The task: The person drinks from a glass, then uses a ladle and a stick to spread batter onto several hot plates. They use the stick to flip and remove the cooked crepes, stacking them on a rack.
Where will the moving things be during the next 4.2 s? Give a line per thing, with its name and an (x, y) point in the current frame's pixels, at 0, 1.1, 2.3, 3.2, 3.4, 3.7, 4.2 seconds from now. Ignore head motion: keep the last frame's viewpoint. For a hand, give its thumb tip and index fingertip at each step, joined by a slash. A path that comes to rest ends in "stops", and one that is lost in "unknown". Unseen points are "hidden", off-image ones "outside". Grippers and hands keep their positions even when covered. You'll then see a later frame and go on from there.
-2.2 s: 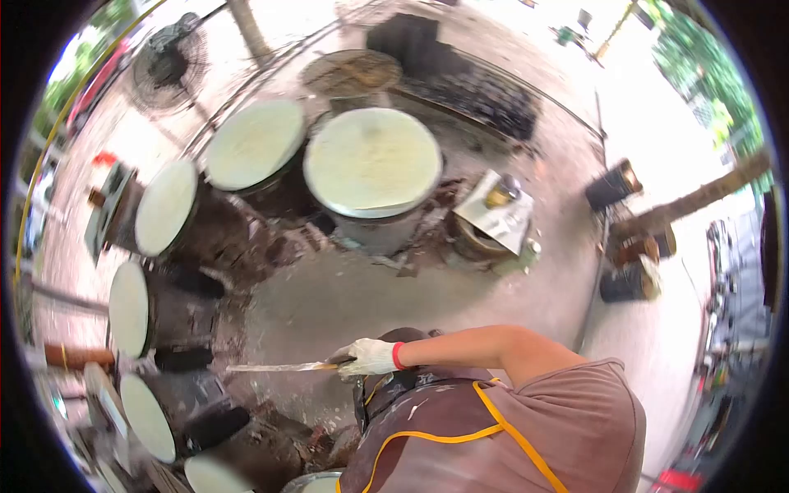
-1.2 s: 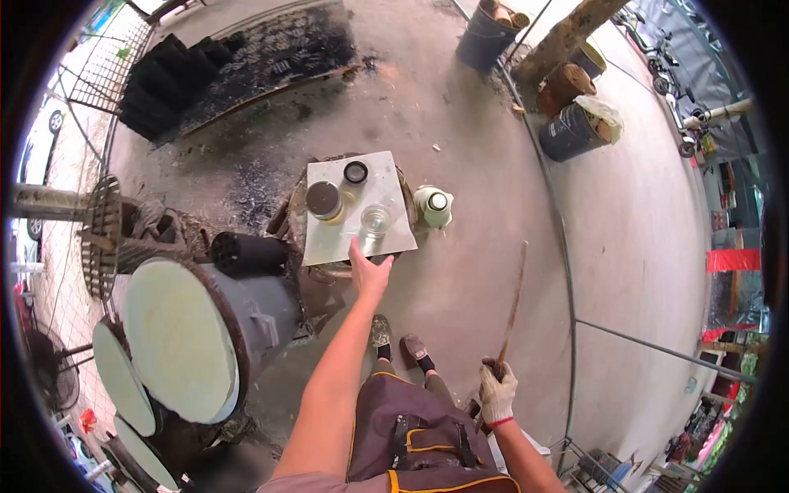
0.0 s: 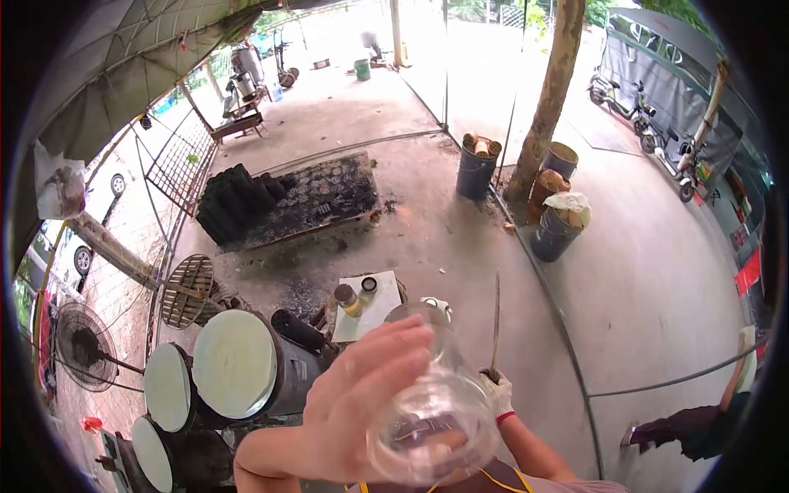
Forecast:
clear drinking glass: (428, 401) outside outside (468, 473) (468, 480) (475, 489) (505, 486)
right hand: (480, 376)/(482, 373) (496, 376)/(497, 375) (481, 385)/(481, 387) (471, 387)/(471, 386) (471, 386)/(471, 385) (476, 386)/(477, 386) (485, 386)/(487, 388)

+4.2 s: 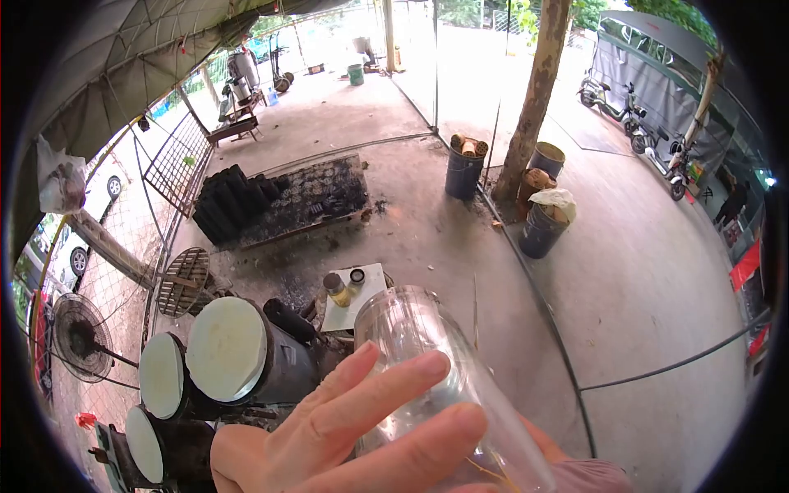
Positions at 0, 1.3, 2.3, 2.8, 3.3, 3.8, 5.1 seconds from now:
long flat wooden stick: (476, 320) hidden hidden hidden (446, 369) (436, 388) (277, 368)
clear drinking glass: (441, 388) outside hidden (331, 274) (362, 322) (367, 297) (362, 306)
right hand: (464, 363)/(466, 365) (469, 361)/(470, 370) (460, 364)/(458, 370) (448, 365)/(448, 366) (439, 384)/(441, 386) (427, 404)/(427, 408) (286, 392)/(287, 385)

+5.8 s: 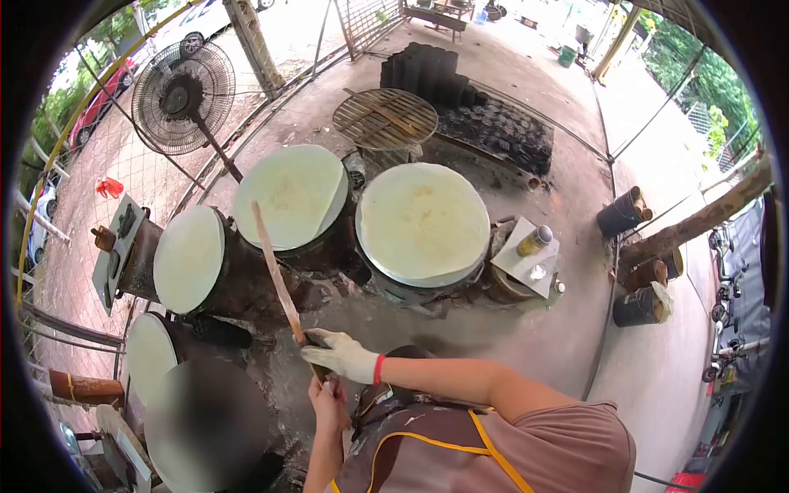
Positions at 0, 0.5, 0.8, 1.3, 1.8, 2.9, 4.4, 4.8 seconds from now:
long flat wooden stick: (287, 304) (209, 333) (208, 312) (251, 261) (238, 269) (230, 300) (341, 448) (340, 441)
large round crepe: (290, 197) (288, 198) (282, 180) (420, 218) (421, 200) (384, 111) (385, 117) (385, 117)
large round crepe: (423, 222) (423, 222) (423, 222) (421, 216) (419, 209) (386, 117) hidden hidden
left hand: (334, 377)/(331, 371) (255, 358)/(260, 361) (251, 342)/(254, 343) (273, 310)/(275, 310) (268, 331)/(268, 329) (280, 338)/(276, 335) (360, 453)/(364, 451) (358, 445)/(362, 443)
right hand: (306, 346)/(305, 337) (330, 176)/(342, 183) (310, 160)/(313, 166) (471, 238)/(475, 241) (469, 201)/(477, 204) (380, 133)/(380, 134) (399, 296)/(398, 300) (409, 295)/(407, 300)

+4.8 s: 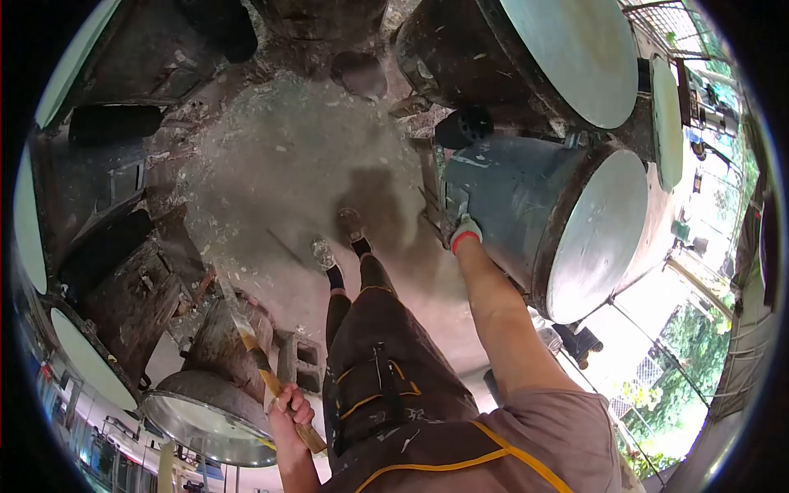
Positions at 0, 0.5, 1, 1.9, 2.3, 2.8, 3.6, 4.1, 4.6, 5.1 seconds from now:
long flat wooden stick: (259, 357) (266, 389) (181, 409) (196, 457) (213, 455) (225, 445) outside outside (561, 409) (591, 354)
metal ladle with yellow handle: (250, 433) (250, 433) (250, 433) (247, 482) (255, 484) (241, 436) outside outside (586, 465) (646, 337)
left hand: (286, 389)/(292, 388) (286, 397)/(290, 399) (278, 444)/(253, 431) (275, 486)/(271, 484) (269, 483)/(272, 481) (256, 435)/(261, 435) outside outside (567, 482)/outside (608, 370)/(610, 365)
right hand: (463, 213)/(452, 212) (437, 220)/(432, 225) (197, 431)/(190, 411) (208, 466)/(205, 454) (211, 458)/(207, 448) (225, 448)/(231, 443) outside outside (551, 426)/(558, 408) (580, 371)/(583, 356)

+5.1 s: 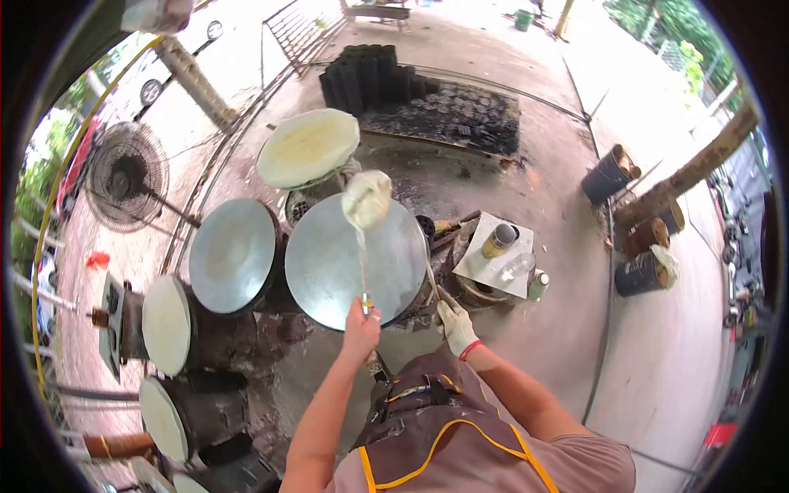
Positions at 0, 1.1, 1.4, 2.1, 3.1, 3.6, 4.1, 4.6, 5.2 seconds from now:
long flat wooden stick: (434, 286) (378, 272) (378, 267) (387, 255) (370, 274) (383, 277) (382, 241) (377, 283) (312, 331)
metal ladle with yellow handle: (364, 261) (308, 238) (296, 249) (267, 290) (262, 296) (258, 338) (271, 372) (273, 387) (232, 412)
left hand: (376, 313)/(372, 310) (288, 276)/(287, 261) (267, 291)/(271, 266) (263, 334)/(257, 323) (284, 327)/(282, 328) (287, 366)/(284, 367) (301, 394)/(300, 395) (300, 410)/(300, 411) (247, 440)/(248, 439)
right hand: (441, 305)/(439, 292) (373, 282)/(376, 276) (375, 282)/(381, 274) (391, 263)/(393, 258) (393, 274)/(394, 279) (401, 272)/(405, 276) (385, 244)/(384, 246) (395, 286)/(395, 289) (309, 346)/(311, 342)

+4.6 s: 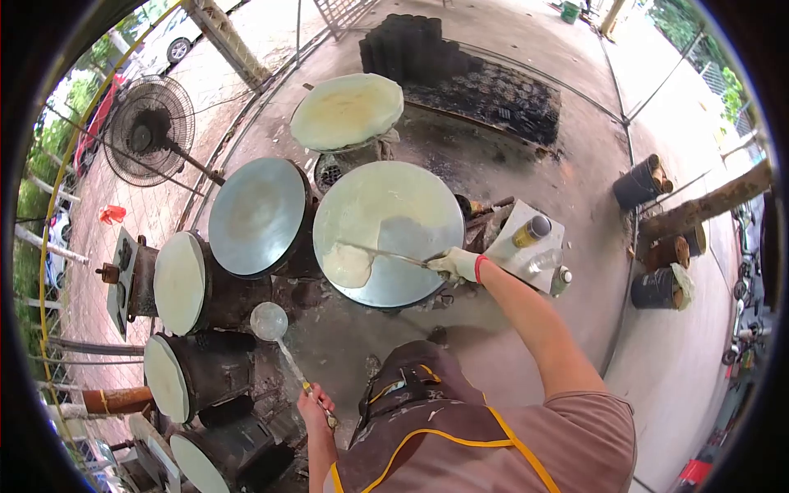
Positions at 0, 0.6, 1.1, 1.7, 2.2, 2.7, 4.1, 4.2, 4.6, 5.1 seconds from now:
long flat wooden stick: (411, 260) (335, 303) (346, 316) (396, 322) (434, 317) (436, 335) (433, 260) (445, 239) (421, 308) (415, 302)
metal ladle with yellow handle: (290, 360) (242, 380) (229, 381) (238, 384) (315, 386) (338, 373) (356, 353) (352, 351) (367, 306) (338, 314)
left hand: (316, 385)/(315, 386) (254, 411)/(255, 409) (241, 412)/(243, 407) (249, 413)/(252, 410) (326, 425)/(330, 416) (346, 410)/(350, 403) (362, 390)/(364, 386) (360, 383)/(361, 384) (384, 331)/(379, 331) (339, 358)/(348, 354)
right hand: (430, 266)/(429, 269) (330, 319)/(333, 313) (333, 323)/(334, 322) (389, 339)/(392, 336) (437, 336)/(440, 330) (450, 352)/(449, 344) (442, 270)/(439, 265) (443, 258)/(441, 253) (429, 321)/(426, 314) (426, 312)/(421, 302)

